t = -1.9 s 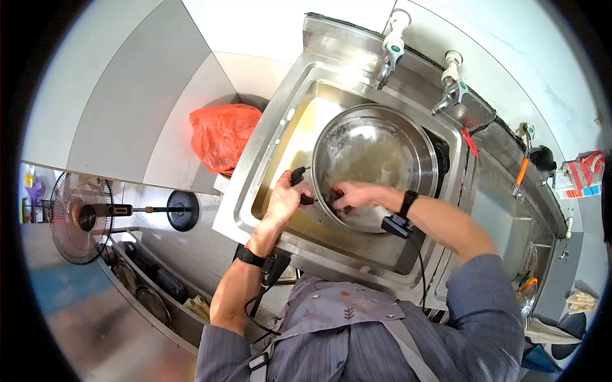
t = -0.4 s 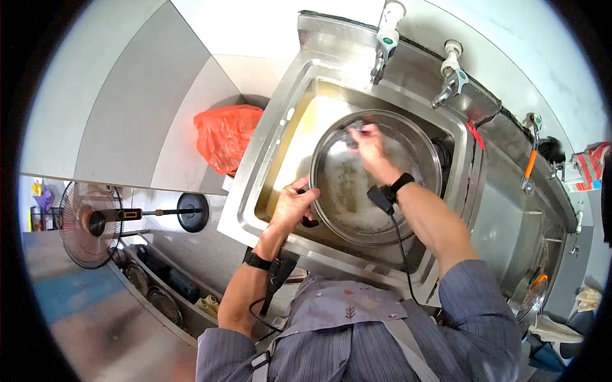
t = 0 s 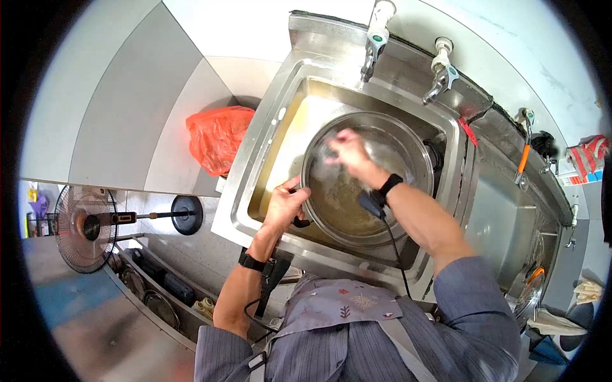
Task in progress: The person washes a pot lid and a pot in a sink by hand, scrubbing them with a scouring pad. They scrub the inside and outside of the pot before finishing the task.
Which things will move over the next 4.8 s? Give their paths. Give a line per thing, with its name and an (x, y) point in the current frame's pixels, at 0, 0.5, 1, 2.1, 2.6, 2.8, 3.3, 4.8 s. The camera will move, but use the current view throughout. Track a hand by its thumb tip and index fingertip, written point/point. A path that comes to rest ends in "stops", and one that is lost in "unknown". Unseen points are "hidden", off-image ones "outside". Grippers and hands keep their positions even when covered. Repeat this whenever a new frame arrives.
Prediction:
stainless steel pot with black handles: (367, 178) (366, 168) (362, 180) (358, 182) (356, 185) (359, 183) (363, 178) (365, 171)
steel wool scouring pad: (331, 148) (319, 185) (317, 197) (383, 215) (346, 134) (353, 130) (336, 202) (336, 149)
left hand: (309, 188)/(304, 178) (309, 184)/(308, 174) (307, 187)/(304, 173) (305, 191)/(301, 172) (306, 197)/(299, 196) (308, 196)/(301, 194) (313, 194)/(306, 189) (321, 198)/(314, 191)
right hand: (331, 141)/(337, 138) (315, 184)/(316, 174) (313, 206)/(310, 198) (388, 217)/(383, 211) (368, 148)/(363, 141) (373, 145)/(370, 138) (348, 211)/(344, 206) (341, 151)/(332, 141)

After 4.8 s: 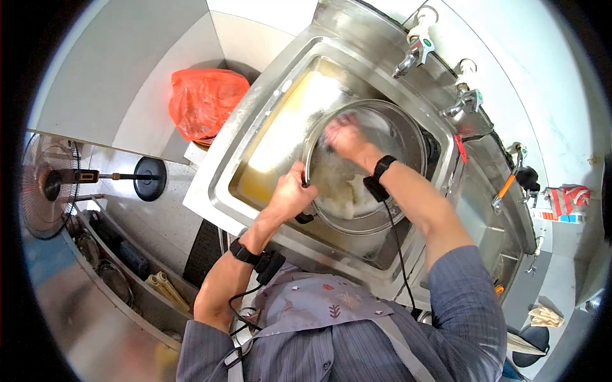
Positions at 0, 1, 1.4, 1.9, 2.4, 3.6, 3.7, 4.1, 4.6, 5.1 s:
stainless steel pot with black handles: (365, 166) (364, 180) (364, 180) (366, 167) (368, 181) (377, 193) (372, 187) (358, 163) stops
steel wool scouring pad: (332, 137) (344, 194) (425, 168) (415, 178) (395, 220) (418, 228) (428, 198) (392, 158) (439, 171) (371, 164)
left hand: (313, 185)/(307, 176) (304, 175)/(299, 166) (301, 159)/(296, 152) (307, 139)/(302, 136) (316, 127)/(312, 121) (355, 178)/(359, 162) (348, 163)/(350, 152) (326, 126)/(327, 121) (333, 124)/(335, 120) (334, 127)/(341, 128)
right hand: (337, 139)/(329, 127) (348, 204)/(342, 185) (428, 174)/(432, 152) (422, 182)/(425, 172) (394, 235)/(401, 222) (416, 237)/(417, 217) (426, 206)/(429, 189) (382, 167)/(389, 161) (436, 182)/(435, 157) (368, 183)/(364, 164)

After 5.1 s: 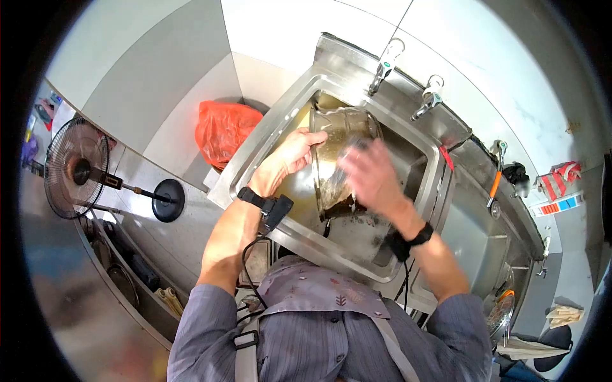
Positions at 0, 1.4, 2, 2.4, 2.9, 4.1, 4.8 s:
steel wool scouring pad: (352, 153) (320, 160) (297, 134) (295, 160) (302, 157) (302, 149) (322, 123)
left hand: (326, 132)/(331, 134) (331, 179)/(333, 174) (322, 179)/(325, 172) (316, 175)/(319, 173) (317, 172)/(319, 170) (317, 176)/(319, 176) (321, 177)/(320, 180)
right hand: (352, 169)/(346, 152) (319, 169)/(317, 147) (299, 142)/(299, 130) (301, 156)/(296, 144) (303, 168)/(300, 162) (302, 157)/(307, 155) (320, 139)/(320, 136)

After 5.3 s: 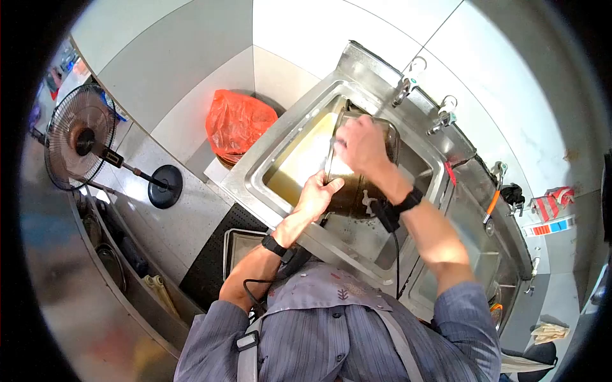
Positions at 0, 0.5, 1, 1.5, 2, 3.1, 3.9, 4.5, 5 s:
stainless steel pot with black handles: (361, 164) (360, 162) (359, 164) (358, 166) (358, 169) (357, 170) (365, 173) (375, 172) (382, 178)
steel wool scouring pad: (340, 139) (326, 173) (327, 171) hidden hidden hidden (368, 143) (370, 185) (396, 172)
left hand: (342, 177)/(338, 179) (339, 183)/(339, 178) (341, 195)/(341, 189) (339, 200)/(338, 194) (342, 207)/(340, 196) (342, 202)/(340, 193) (348, 200)/(349, 194) (353, 196)/(350, 197) (355, 195)/(337, 201)
right hand: (338, 145)/(343, 142) (330, 161)/(334, 160) (328, 162)/(328, 158) (324, 157)/(329, 154) (326, 141)/(329, 138) (338, 147)/(339, 144) (367, 152)/(365, 147) (368, 193)/(366, 184) (387, 187)/(387, 177)

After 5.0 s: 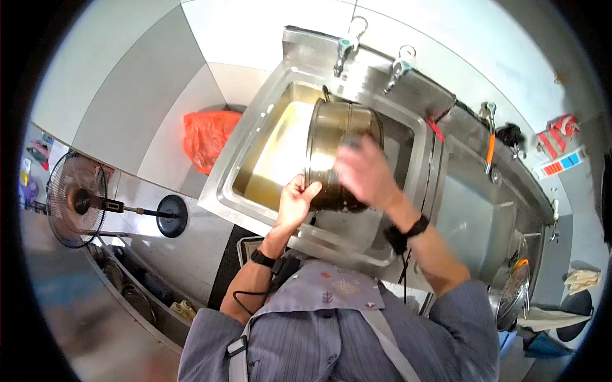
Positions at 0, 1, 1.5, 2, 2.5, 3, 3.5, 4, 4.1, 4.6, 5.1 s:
stainless steel pot with black handles: (344, 155) (327, 153) (320, 152) (321, 153) (321, 153) (321, 153) (332, 154) (344, 158) (347, 158) (342, 161) (334, 159)
steel wool scouring pad: (350, 145) (359, 120) (343, 115) (350, 106) (350, 109) (348, 115) (346, 121) (358, 119) (355, 124) (359, 128) (348, 127)
left hand: (320, 180)/(302, 192) (292, 122)/(292, 126) (281, 122)/(280, 130) (283, 124)/(282, 135) (281, 123)/(280, 135) (280, 126)/(280, 138) (302, 135)/(308, 142) (319, 141)/(323, 153) (320, 142)/(324, 154) (317, 141)/(322, 150) (309, 138)/(314, 147)
right hand: (345, 164)/(341, 153) (343, 125)/(348, 120) (330, 117)/(334, 112) (337, 111)/(339, 106) (336, 115)/(337, 110) (337, 121)/(335, 117) (340, 145)/(341, 139) (342, 150)/(344, 141) (351, 129)/(352, 121) (352, 133)/(353, 129) (340, 151)/(339, 146)

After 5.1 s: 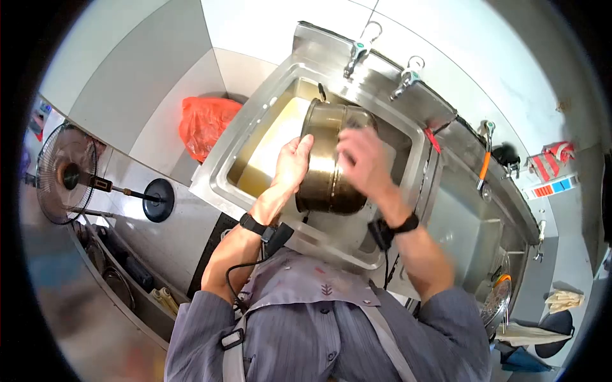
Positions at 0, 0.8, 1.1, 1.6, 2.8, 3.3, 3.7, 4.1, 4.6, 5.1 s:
stainless steel pot with black handles: (335, 159) (336, 151) (332, 147) (336, 145) (334, 153) (339, 159) (343, 164) (349, 177) (346, 178) (348, 166)
steel wool scouring pad: (353, 129) (355, 152) (375, 139) (347, 144) (354, 132) (348, 132) (344, 132) (368, 134) (355, 146) (322, 166)
left hand: (312, 135)/(316, 144) (315, 141)/(321, 144) (314, 144)/(320, 146) (311, 138)/(317, 139) (307, 139)/(313, 140) (315, 141)/(320, 146) (317, 143)/(319, 153) (323, 156)/(315, 174) (321, 152)/(315, 169) (317, 145)/(316, 160)
right hand: (342, 151)/(343, 146) (336, 161)/(344, 157) (350, 152)/(356, 150) (336, 156)/(341, 151) (350, 134)/(356, 128) (345, 143)/(349, 138) (347, 134)/(343, 124) (366, 136)/(371, 124) (343, 163)/(349, 142) (325, 177)/(326, 160)

